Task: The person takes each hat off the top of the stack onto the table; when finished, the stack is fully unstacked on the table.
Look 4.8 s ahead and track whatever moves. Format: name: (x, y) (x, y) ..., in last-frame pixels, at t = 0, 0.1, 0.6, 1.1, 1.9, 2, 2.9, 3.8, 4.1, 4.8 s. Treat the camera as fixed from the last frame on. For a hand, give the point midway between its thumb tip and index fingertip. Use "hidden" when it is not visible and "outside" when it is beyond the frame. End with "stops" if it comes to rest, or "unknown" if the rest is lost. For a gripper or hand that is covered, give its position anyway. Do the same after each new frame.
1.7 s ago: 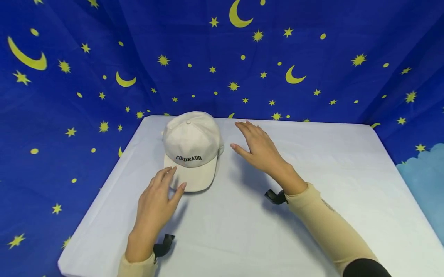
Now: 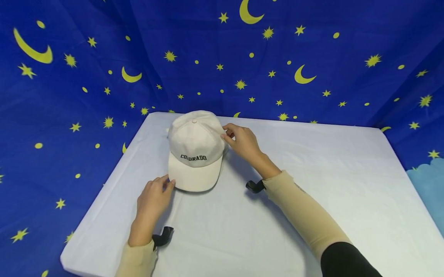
white Colorado baseball cap: (196, 149) (197, 149) (199, 148) (198, 145) (208, 141) (210, 141) (234, 141) (263, 149) (271, 150) (287, 156)
left hand: (168, 178) (168, 179) (172, 177) (169, 174) (179, 176) (180, 176) (203, 181) (230, 187) (237, 187) (254, 192)
right hand: (220, 132) (219, 132) (218, 132) (220, 127) (235, 118) (238, 117) (264, 114) (294, 122) (304, 124) (324, 129)

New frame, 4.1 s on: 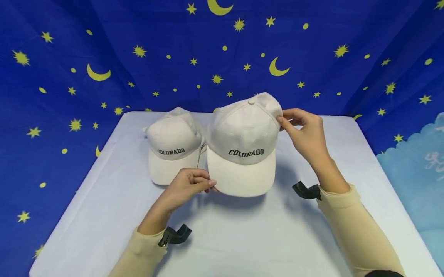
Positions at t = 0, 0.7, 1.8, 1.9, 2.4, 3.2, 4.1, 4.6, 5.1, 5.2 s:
white Colorado baseball cap: (243, 145) (260, 150) (289, 153) (291, 153) (304, 154) (320, 155) (330, 157) (334, 157) stops
left hand: (214, 184) (230, 188) (257, 190) (258, 189) (271, 189) (288, 186) (299, 186) (305, 185) (309, 185) (309, 184)
right hand: (277, 117) (296, 121) (327, 125) (329, 126) (343, 129) (360, 133) (368, 137) stops

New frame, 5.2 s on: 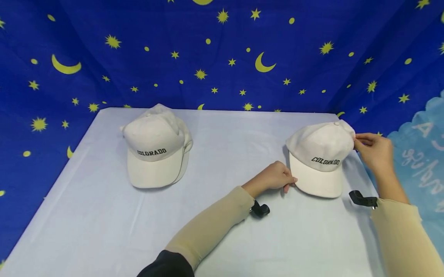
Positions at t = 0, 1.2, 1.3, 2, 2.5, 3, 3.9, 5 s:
left hand: (294, 183) (296, 182) (296, 182) (295, 181) (296, 181) (297, 179) (248, 156) (201, 158)
right hand: (352, 137) (350, 137) (349, 137) (347, 139) (348, 138) (353, 125) (311, 116) (271, 117)

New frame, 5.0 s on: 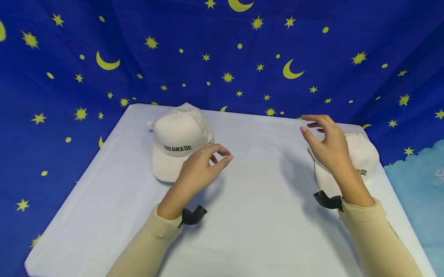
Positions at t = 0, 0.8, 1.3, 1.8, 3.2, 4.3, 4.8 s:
left hand: (229, 157) (207, 165) (187, 170) (170, 168) (151, 170) stops
right hand: (300, 122) (270, 122) (249, 124) (233, 122) (203, 122) (200, 130) (201, 127)

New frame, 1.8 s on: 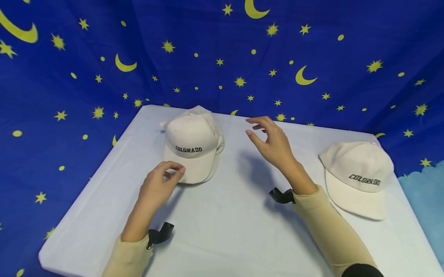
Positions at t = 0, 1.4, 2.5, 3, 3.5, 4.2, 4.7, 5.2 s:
white Colorado baseball cap: (191, 145) (191, 145) (190, 145) (191, 144) (190, 140) (201, 135) (207, 133) (223, 138)
left hand: (182, 169) (162, 170) (163, 171) (164, 171) (163, 168) (169, 161) (176, 161) (196, 170)
right hand: (245, 126) (215, 124) (211, 132) (212, 129) (214, 126) (226, 122) (237, 117) (255, 120)

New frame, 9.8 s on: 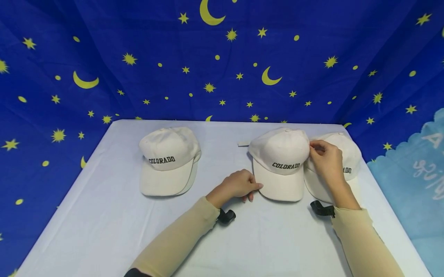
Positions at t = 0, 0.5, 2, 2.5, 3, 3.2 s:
left hand: (257, 190) (258, 191) (241, 188) (204, 177) (175, 179) (163, 181)
right hand: (308, 145) (309, 146) (304, 129) (278, 123) (246, 122) (234, 123)

